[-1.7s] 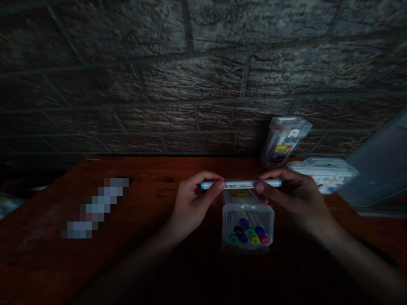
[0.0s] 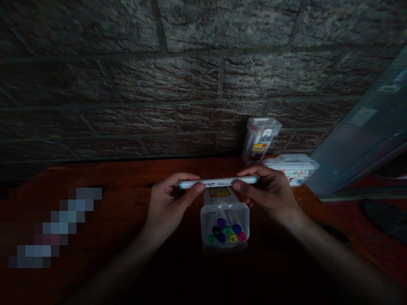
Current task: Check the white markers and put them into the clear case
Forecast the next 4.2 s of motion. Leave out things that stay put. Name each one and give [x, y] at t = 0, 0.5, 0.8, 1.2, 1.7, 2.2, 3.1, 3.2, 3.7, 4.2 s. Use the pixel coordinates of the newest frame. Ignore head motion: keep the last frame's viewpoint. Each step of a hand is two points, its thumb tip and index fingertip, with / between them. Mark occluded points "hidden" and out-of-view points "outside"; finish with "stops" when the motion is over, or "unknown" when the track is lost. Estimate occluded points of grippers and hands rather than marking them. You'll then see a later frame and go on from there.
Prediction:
white marker with turquoise ends: [218, 182] [218, 182] [217, 177] [216, 174] [217, 173] [217, 172] [217, 181] [218, 182] [219, 180] [218, 176]
left hand: [203, 184]/[199, 180] [199, 181]/[202, 179] [196, 177]/[197, 175] [188, 172]/[194, 167] [183, 171]/[193, 165] [182, 171]/[193, 166] [203, 184]/[199, 178] [205, 187]/[199, 181] [202, 182]/[201, 178] [191, 175]/[195, 173]
right hand: [232, 184]/[237, 178] [236, 179]/[239, 179] [241, 173]/[241, 173] [246, 168]/[244, 171] [252, 165]/[243, 164] [255, 165]/[245, 163] [235, 183]/[241, 177] [233, 185]/[242, 178] [238, 178]/[239, 174] [246, 171]/[246, 171]

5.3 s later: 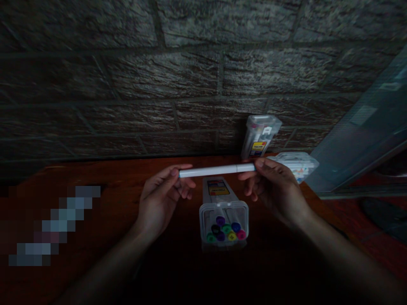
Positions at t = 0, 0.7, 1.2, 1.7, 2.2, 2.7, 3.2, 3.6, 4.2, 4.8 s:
white marker with turquoise ends: [217, 170] [218, 173] [218, 182] [217, 182] [218, 177] [216, 172] stops
left hand: [182, 170]/[191, 165] [196, 177]/[195, 170] [204, 185]/[196, 184] [203, 183]/[197, 181] [195, 179]/[197, 174] [189, 171]/[193, 168] [185, 169]/[191, 166] [182, 169]/[191, 166] [180, 168]/[191, 164] [191, 173]/[194, 168]
right hand: [254, 161]/[247, 166] [243, 170]/[245, 171] [233, 185]/[244, 177] [233, 182]/[240, 178] [240, 174]/[240, 173] [245, 167]/[241, 169] [249, 164]/[241, 163] [252, 163]/[242, 162] [253, 162]/[243, 160] [244, 171]/[242, 168]

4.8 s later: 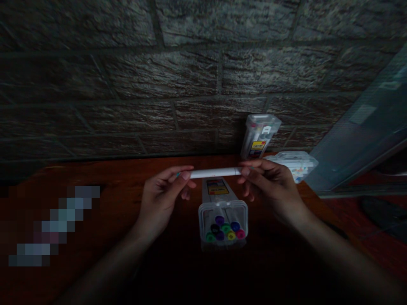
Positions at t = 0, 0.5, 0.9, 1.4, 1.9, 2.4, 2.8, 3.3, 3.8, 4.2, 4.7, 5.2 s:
white marker with turquoise ends: [216, 172] [216, 178] [216, 177] [216, 176] [215, 171] [214, 170] [214, 169] [214, 170] [215, 171] [216, 179] [215, 180] [215, 174]
left hand: [190, 172]/[193, 168] [202, 183]/[199, 177] [199, 179]/[198, 176] [199, 178]/[197, 173] [187, 172]/[193, 167] [182, 170]/[192, 164] [179, 169]/[190, 163] [182, 168]/[192, 165] [194, 175]/[194, 169] [202, 182]/[196, 180] [202, 184]/[197, 180] [193, 176]/[193, 170]
right hand: [243, 170]/[241, 167] [233, 180]/[240, 175] [234, 180]/[240, 174] [236, 177]/[240, 173] [244, 168]/[240, 166] [249, 165]/[240, 162] [249, 164]/[240, 159] [250, 160]/[241, 162] [242, 168]/[240, 167] [232, 181]/[240, 175] [231, 183]/[239, 177] [239, 173]/[239, 170]

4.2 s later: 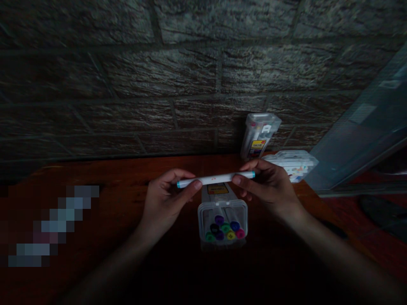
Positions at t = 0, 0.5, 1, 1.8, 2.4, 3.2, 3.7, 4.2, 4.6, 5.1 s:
white marker with turquoise ends: [216, 179] [215, 180] [214, 173] [213, 169] [214, 169] [212, 169] [214, 176] [214, 178] [215, 171] [214, 169]
left hand: [201, 182]/[196, 180] [201, 183]/[197, 179] [192, 175]/[193, 169] [182, 168]/[189, 161] [180, 169]/[189, 162] [182, 167]/[190, 164] [198, 179]/[193, 176] [199, 181]/[194, 179] [190, 172]/[194, 168] [182, 167]/[192, 165]
right hand: [232, 180]/[240, 175] [231, 182]/[239, 176] [239, 173]/[238, 169] [246, 162]/[241, 163] [249, 162]/[241, 160] [244, 165]/[241, 164] [234, 177]/[240, 172] [230, 182]/[239, 174] [240, 168]/[240, 167] [248, 161]/[242, 164]

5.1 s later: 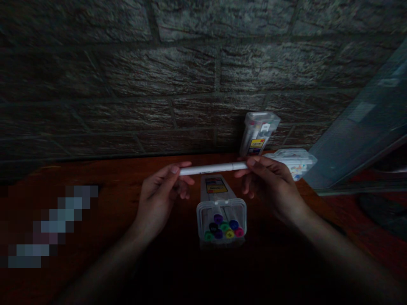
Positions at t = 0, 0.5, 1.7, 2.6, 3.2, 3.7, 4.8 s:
white marker with turquoise ends: [213, 168] [213, 168] [215, 174] [215, 177] [211, 170] [211, 168] [208, 167]
left hand: [181, 166]/[191, 164] [179, 167]/[189, 162] [198, 178]/[193, 175] [198, 177]/[195, 174] [184, 168]/[189, 165] [178, 165]/[185, 163] [182, 166]/[181, 157]
right hand: [247, 160]/[241, 163] [250, 158]/[240, 161] [234, 173]/[239, 168] [233, 176]/[240, 174] [240, 166]/[237, 166] [245, 161]/[238, 162] [236, 171]/[233, 164]

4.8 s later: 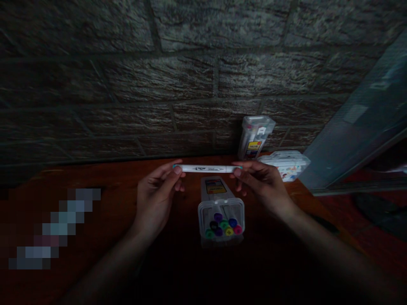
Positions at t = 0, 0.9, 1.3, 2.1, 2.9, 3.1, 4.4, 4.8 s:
white marker with turquoise ends: [208, 169] [227, 160] [221, 143] [212, 144] [221, 153] [220, 153] [219, 149] [217, 146]
left hand: [184, 168]/[182, 160] [228, 158]/[223, 145] [217, 130]/[215, 123] [213, 149]/[219, 132] [220, 161]/[235, 145] [217, 161]/[234, 146] [217, 161]/[232, 145] [217, 157]/[228, 139]
right hand: [234, 172]/[231, 166] [237, 173]/[230, 167] [232, 165]/[224, 158] [214, 148]/[208, 140] [217, 149]/[209, 142] [218, 149]/[210, 142] [220, 145]/[213, 138] [222, 144]/[215, 137]

